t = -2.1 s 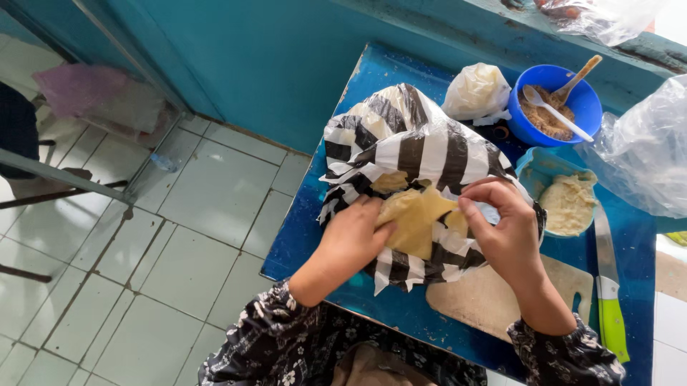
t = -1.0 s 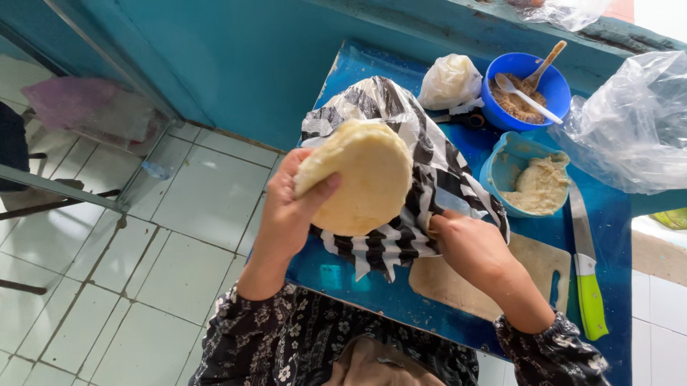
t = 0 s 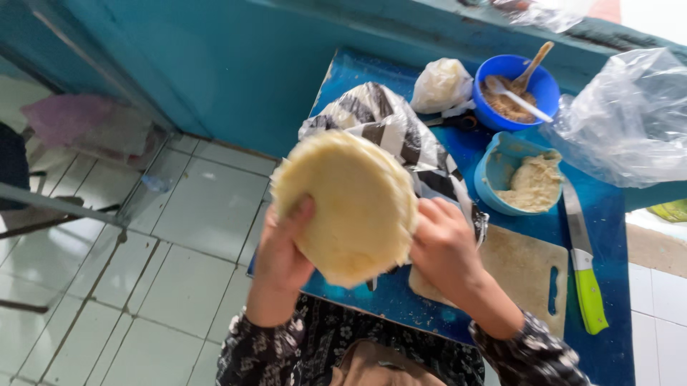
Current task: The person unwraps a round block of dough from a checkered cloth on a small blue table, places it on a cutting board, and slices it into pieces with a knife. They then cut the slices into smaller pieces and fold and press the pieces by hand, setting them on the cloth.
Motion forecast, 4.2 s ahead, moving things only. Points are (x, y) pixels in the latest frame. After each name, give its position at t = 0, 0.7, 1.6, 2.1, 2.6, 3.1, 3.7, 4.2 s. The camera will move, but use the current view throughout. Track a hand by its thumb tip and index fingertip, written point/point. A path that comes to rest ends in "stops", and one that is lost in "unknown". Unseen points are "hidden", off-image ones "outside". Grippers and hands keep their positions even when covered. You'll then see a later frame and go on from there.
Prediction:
stack of round pale dough sheets: (346, 206) (530, 309) (482, 273) (476, 275) (474, 275) (474, 276) (491, 286) (474, 284)
black and white striped plastic bag: (397, 145) (362, 174) stops
small folded dough piece: (393, 210) (359, 218) stops
left hand: (306, 202)/(319, 178) (427, 267)/(435, 230) (483, 325)/(487, 278) (462, 285)/(474, 279) (450, 284)/(464, 276) (446, 285)/(455, 274) (470, 315)/(477, 283) (454, 278)/(457, 256)
right hand: (413, 237)/(411, 224) (577, 330)/(554, 303) (520, 315)/(504, 279) (501, 310)/(498, 286) (500, 305)/(498, 287) (499, 308)/(494, 284) (522, 309)/(524, 292) (525, 282)/(513, 267)

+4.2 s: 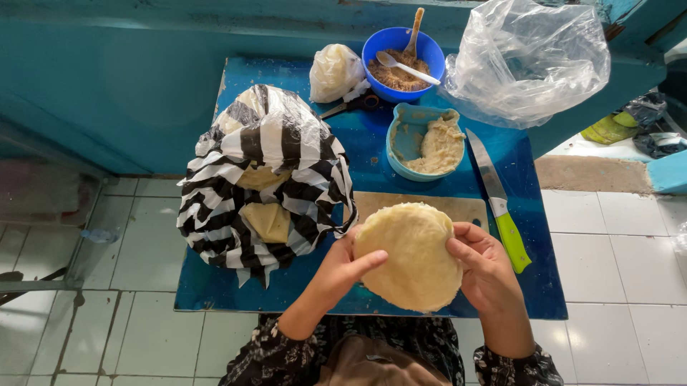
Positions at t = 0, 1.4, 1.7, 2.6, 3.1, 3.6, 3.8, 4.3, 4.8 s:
stack of round pale dough sheets: (409, 255) (456, 315) (457, 325) (396, 240) (406, 236) (395, 233) stops
green-handled knife: (498, 205) (498, 205) (498, 205) (498, 205) (498, 205) (523, 218) (502, 250) (403, 250) (400, 249)
left hand: (385, 255)/(389, 232) (429, 344)/(441, 331) (438, 363)/(447, 350) (396, 231)/(387, 213) (390, 226)/(384, 211) (368, 213)/(355, 194) (357, 210)/(350, 192) (343, 203)/(336, 191) (387, 229)/(379, 196)
right hand: (455, 241)/(444, 229) (460, 284)/(464, 255) (468, 292)/(466, 275) (416, 238)/(395, 221) (466, 220)/(464, 197) (518, 248)/(528, 220) (486, 278)/(505, 244) (406, 301)/(410, 251) (407, 300)/(411, 252)

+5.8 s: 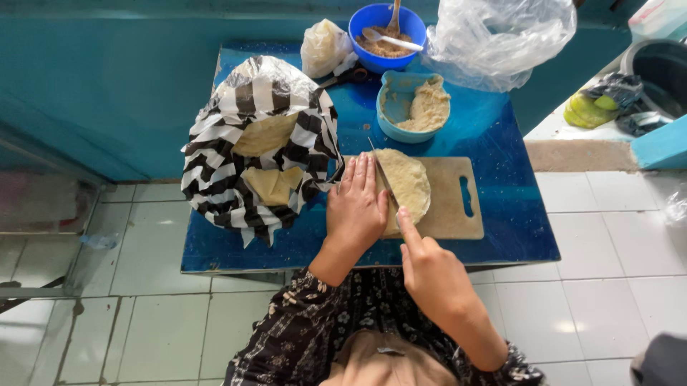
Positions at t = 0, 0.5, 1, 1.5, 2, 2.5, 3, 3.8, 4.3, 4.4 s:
green-handled knife: (396, 207) (399, 206) (392, 198) (394, 205) (397, 205) (389, 208) (391, 201) (410, 236) stops
left hand: (384, 191)/(369, 157) (375, 131)/(368, 113) (398, 111)/(374, 86) (401, 113)/(368, 87) (398, 115)/(366, 89) (399, 113)/(367, 84) (389, 202)/(368, 165) (385, 204)/(365, 168) (406, 102)/(374, 69) (412, 110)/(379, 77)
right hand: (402, 247)/(403, 204) (406, 253)/(405, 210) (409, 260)/(421, 233) (416, 274)/(434, 271) (420, 279)/(436, 273) (418, 275)/(435, 271) (416, 261)/(430, 256) (425, 293)/(438, 283) (424, 292)/(442, 287) (425, 293)/(442, 289)

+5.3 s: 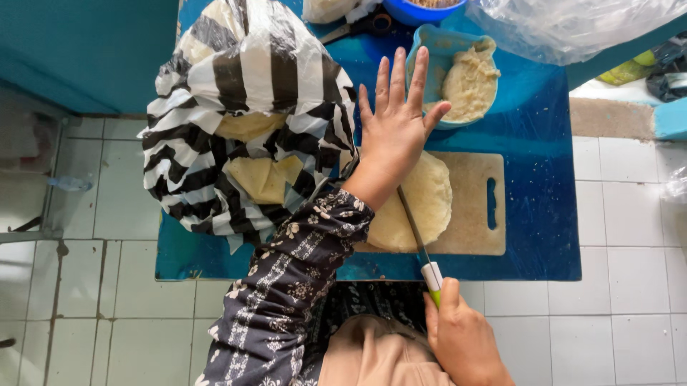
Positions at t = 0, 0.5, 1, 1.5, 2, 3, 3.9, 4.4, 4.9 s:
green-handled knife: (430, 271) (430, 257) (449, 245) (425, 226) (430, 226) (425, 225) (423, 240) (420, 228) (448, 240)
left hand: (448, 108)/(424, 55) (398, 117)/(386, 74) (396, 193)/(376, 147) (395, 194)/(376, 151) (396, 101)/(385, 85) (423, 67)/(391, 30) (424, 82)/(395, 37) (410, 161)/(396, 107) (395, 205)/(377, 161)
right hand: (428, 298)/(446, 296) (429, 286)/(443, 278) (440, 273)/(454, 259) (426, 254)/(444, 256) (428, 254)/(447, 255) (426, 254)/(445, 255) (423, 268)/(443, 268) (419, 254)/(438, 251) (445, 267)/(462, 268)

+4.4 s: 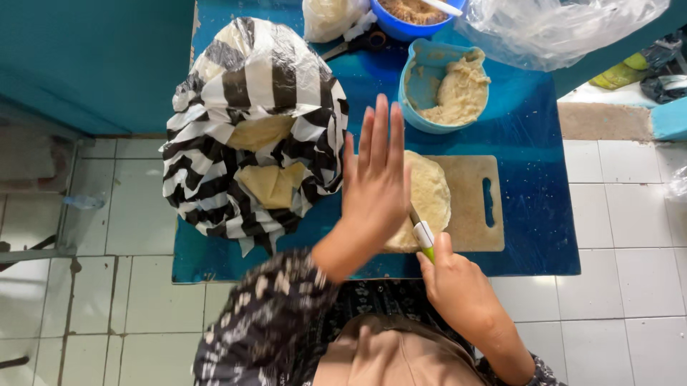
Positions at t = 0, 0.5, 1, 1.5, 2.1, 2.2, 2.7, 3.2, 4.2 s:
green-handled knife: (422, 231) (451, 240) (423, 242) (423, 242) (423, 251) (424, 249) (430, 241) (429, 237) (515, 239)
left hand: (409, 167)/(393, 116) (397, 209)/(378, 167) (396, 207)/(378, 165) (392, 95)/(378, 58) (388, 117)/(389, 73) (387, 115)/(388, 71) (395, 197)/(377, 159) (394, 198)/(376, 161) (375, 192)/(358, 161)
right hand: (423, 255)/(441, 252) (448, 266)/(464, 267) (423, 268)/(441, 272) (425, 267)/(443, 267) (424, 277)/(441, 276) (425, 276)/(443, 277) (434, 268)/(453, 268) (427, 257)/(445, 251) (505, 262)/(513, 259)

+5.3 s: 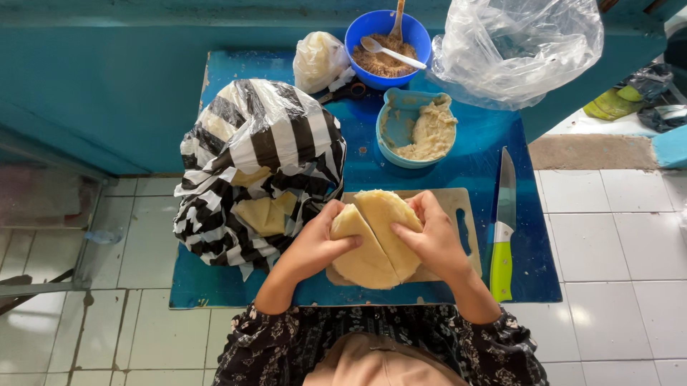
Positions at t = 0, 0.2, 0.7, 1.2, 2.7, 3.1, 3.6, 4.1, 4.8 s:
stack of round pale dough sheets: (377, 238) (377, 238) (389, 250) (389, 253) (393, 230) stops
green-handled knife: (503, 229) (503, 229) (503, 229) (503, 229) (503, 229) (498, 248) (411, 306) (406, 287) (423, 332)
left hand: (363, 239)/(356, 219) (363, 246)/(357, 225) (354, 289)/(360, 260) (353, 296)/(360, 270) (363, 232)/(365, 191) (361, 226)/(368, 189) (363, 225)/(372, 188) (367, 223)/(373, 185) (370, 224)/(368, 178)
right hand: (392, 223)/(406, 209) (395, 226)/(409, 201) (385, 232)/(381, 193) (392, 238)/(385, 205) (460, 240)/(467, 208) (493, 272)/(514, 238) (405, 334)/(423, 290) (398, 329)/(407, 280) (430, 379)/(432, 329)

